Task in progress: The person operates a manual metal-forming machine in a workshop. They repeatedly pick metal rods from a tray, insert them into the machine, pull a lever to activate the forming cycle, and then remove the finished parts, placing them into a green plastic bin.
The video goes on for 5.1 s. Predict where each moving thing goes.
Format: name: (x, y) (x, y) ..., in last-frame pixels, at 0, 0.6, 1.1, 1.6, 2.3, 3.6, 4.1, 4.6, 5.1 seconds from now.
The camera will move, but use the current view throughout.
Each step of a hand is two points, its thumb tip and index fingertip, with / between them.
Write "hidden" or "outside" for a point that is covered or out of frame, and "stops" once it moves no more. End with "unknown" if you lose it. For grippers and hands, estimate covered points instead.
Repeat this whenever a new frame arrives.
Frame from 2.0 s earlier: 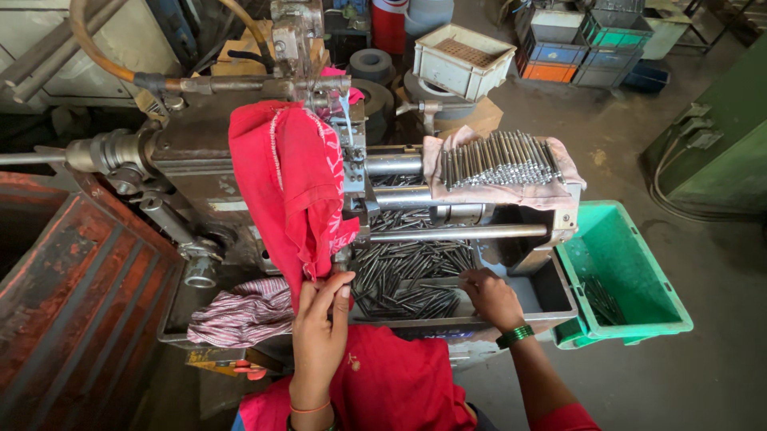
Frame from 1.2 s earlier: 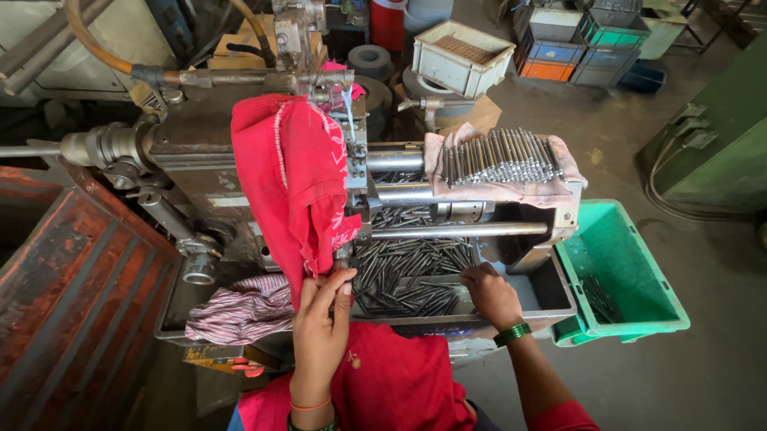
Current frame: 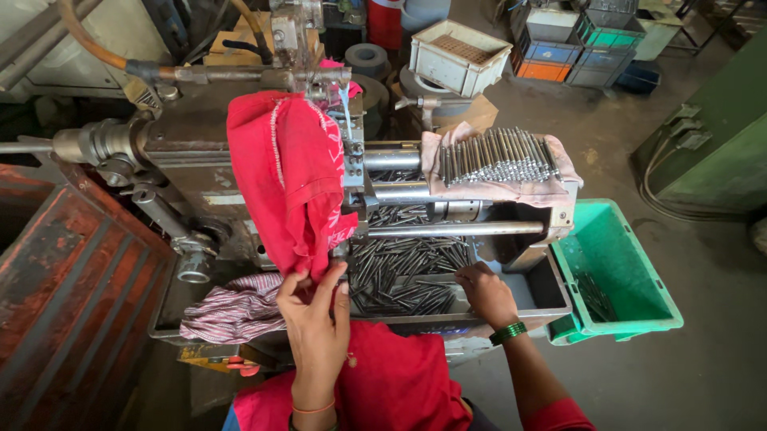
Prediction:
thin steel rod: hidden hidden hidden (429, 226) (374, 164) (387, 148) (364, 136) (363, 139) (359, 142)
left hand: (346, 289)/(341, 268) (342, 289)/(318, 272) (355, 294)/(337, 294) (349, 290)/(324, 284) (351, 289)/(352, 271) stops
right hand: (459, 279)/(459, 275) (456, 278)/(458, 275) (459, 279)/(460, 276) (421, 232)/(423, 225) (354, 139)/(356, 147) (396, 129)/(401, 144) (387, 130)/(376, 130) (383, 135)/(373, 132) (382, 140)/(365, 130)

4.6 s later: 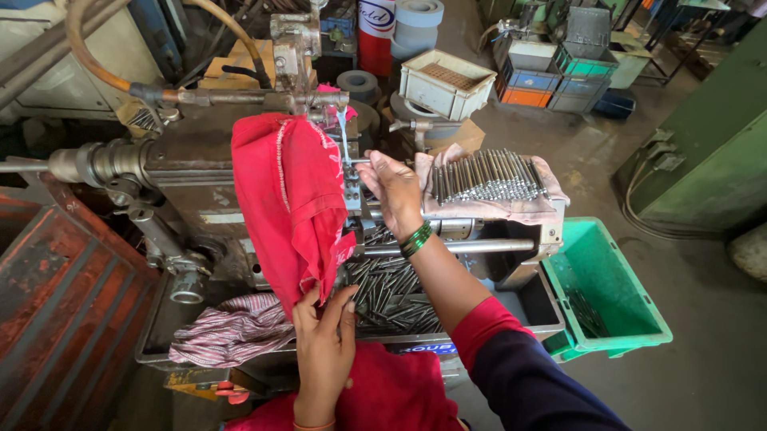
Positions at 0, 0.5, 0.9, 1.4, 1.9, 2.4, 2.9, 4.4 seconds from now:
thin steel rod: hidden hidden hidden hidden (387, 188) (434, 174) hidden hidden
left hand: (351, 307)/(352, 289) (350, 308)/(350, 289) (349, 310)/(348, 289) (337, 312)/(337, 294) (331, 318)/(337, 289) (332, 319)/(338, 290) (336, 317)/(339, 289) (339, 315)/(339, 289)
right hand: (378, 157)/(368, 154) (378, 161)/(361, 152) (385, 163)/(352, 157) (387, 167)/(351, 162) (395, 181)/(390, 183) (421, 160)/(443, 172) (425, 163)/(434, 161) (441, 301)/(431, 283)

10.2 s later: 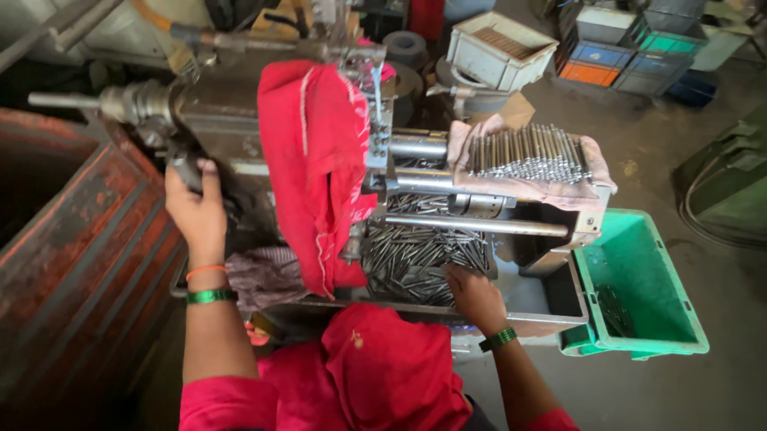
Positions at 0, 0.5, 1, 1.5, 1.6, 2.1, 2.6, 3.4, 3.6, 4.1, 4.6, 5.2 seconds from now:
thin steel rod: hidden hidden hidden hidden hidden hidden (448, 239) (402, 151) (402, 151) (402, 151) (425, 125) (394, 118)
right hand: (448, 275)/(445, 269) (449, 277)/(448, 270) (446, 276)/(446, 270) (446, 277)/(443, 268) (447, 278)/(442, 267) (447, 276)/(450, 269) (432, 241)/(431, 235) (379, 123)/(381, 131) (379, 122)/(382, 132) (375, 122)/(380, 133) (433, 106)/(425, 115) (423, 108)/(414, 109)

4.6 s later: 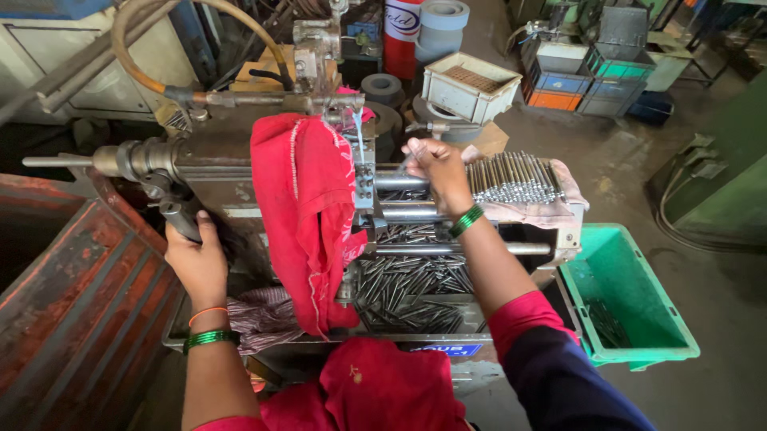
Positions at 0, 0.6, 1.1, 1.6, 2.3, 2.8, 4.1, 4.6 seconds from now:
metal machine lever handle: (182, 223) (183, 222) (183, 220) (184, 221) (182, 220) (180, 222) (179, 238) (180, 245)
thin steel rod: (407, 160) (378, 155) (374, 157) (376, 159) (373, 162) hidden hidden hidden
left hand: (202, 213)/(196, 217) (202, 213)/(195, 214) (201, 212)/(195, 214) (202, 213)/(196, 217) (203, 213)/(196, 217) (201, 213)/(190, 212) (189, 223)/(197, 237) (188, 230)/(199, 240)
right hand: (414, 143)/(406, 151) (404, 145)/(396, 146) (396, 152)/(388, 153) (397, 153)/(391, 154) (401, 156)/(382, 152) (394, 159)/(377, 147) (520, 223)/(511, 214) (550, 164)/(549, 162)

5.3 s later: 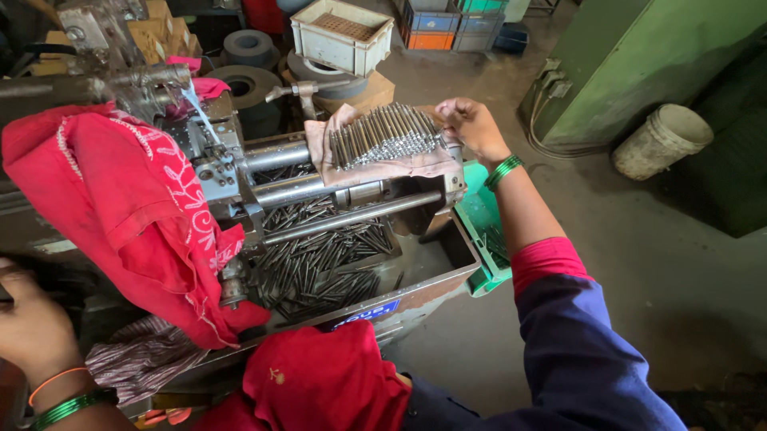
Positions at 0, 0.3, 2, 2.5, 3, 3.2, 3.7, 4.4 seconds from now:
metal machine lever handle: (2, 291) outside hidden hidden hidden outside outside outside
right hand: (443, 108)/(437, 110) (436, 125)/(435, 120) (435, 143)/(439, 128) (349, 284)/(353, 281) (353, 280)/(356, 277) stops

